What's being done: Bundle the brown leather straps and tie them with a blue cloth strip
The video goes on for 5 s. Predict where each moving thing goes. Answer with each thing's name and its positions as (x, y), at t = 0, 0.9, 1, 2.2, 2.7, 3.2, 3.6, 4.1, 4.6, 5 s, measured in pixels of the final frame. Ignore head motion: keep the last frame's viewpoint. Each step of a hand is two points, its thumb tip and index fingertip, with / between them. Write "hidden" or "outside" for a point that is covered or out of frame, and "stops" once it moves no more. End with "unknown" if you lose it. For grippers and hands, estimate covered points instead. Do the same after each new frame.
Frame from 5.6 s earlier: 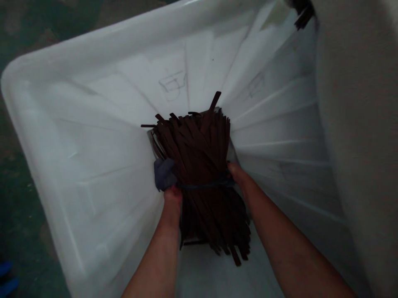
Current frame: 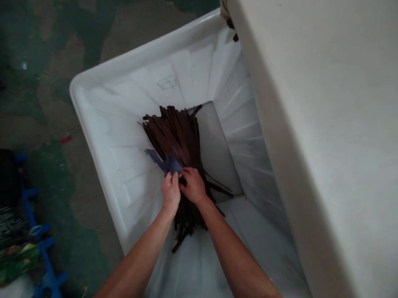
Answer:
bundle of brown leather straps: (183, 170) (186, 168) (187, 168) (196, 172) (200, 163) stops
blue cloth strip: (171, 166) (193, 161) (192, 163) (188, 166) (202, 152) (211, 166) (208, 171) (211, 171) (207, 164) (207, 167)
left hand: (176, 173)/(179, 177) (186, 172)/(187, 175) (176, 167)/(180, 171) (134, 184)/(130, 198) (209, 155)/(210, 161) (224, 173)/(222, 179) (206, 171)/(218, 168) (212, 169)/(218, 168) (201, 156)/(199, 165) (187, 151)/(187, 166)
right hand: (181, 183)/(177, 176) (196, 162)/(195, 170) (208, 157)/(205, 166) unknown

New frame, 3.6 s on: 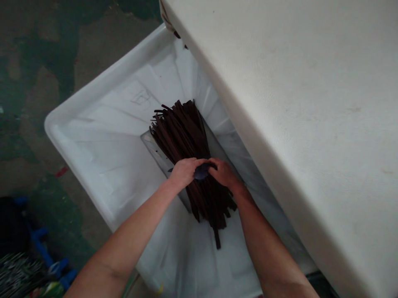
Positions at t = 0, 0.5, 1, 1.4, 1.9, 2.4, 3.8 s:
bundle of brown leather straps: (194, 166) (194, 166) (194, 166) (195, 166) (187, 170) stops
blue cloth strip: (201, 171) (204, 170) (200, 164) (199, 168) (183, 175) (189, 160) (193, 189)
left hand: (199, 172)/(209, 165) (204, 168)/(210, 165) (190, 159)/(191, 167) (175, 157)/(178, 171) (148, 183)/(146, 197) (187, 126)/(189, 140) (195, 178)/(198, 177)
right hand: (206, 170)/(205, 169) (204, 155)/(201, 162) (221, 149)/(219, 157) (218, 150)/(217, 158) (207, 154)/(207, 158) (189, 173)/(190, 174) (201, 218)/(190, 210)

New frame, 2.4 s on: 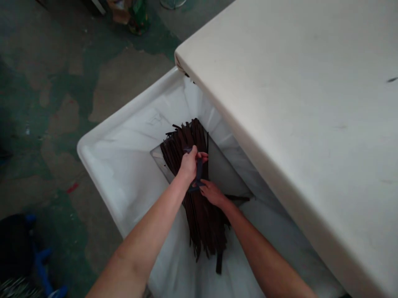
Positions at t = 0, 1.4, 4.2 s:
blue cloth strip: (198, 174) (202, 200) (183, 162)
large white plastic bin: (190, 186) (190, 186) (226, 290)
left hand: (195, 143)/(198, 156) (204, 192)/(206, 191) unknown
right hand: (198, 187)/(199, 188) (212, 235)/(201, 226) (228, 290)/(223, 272)

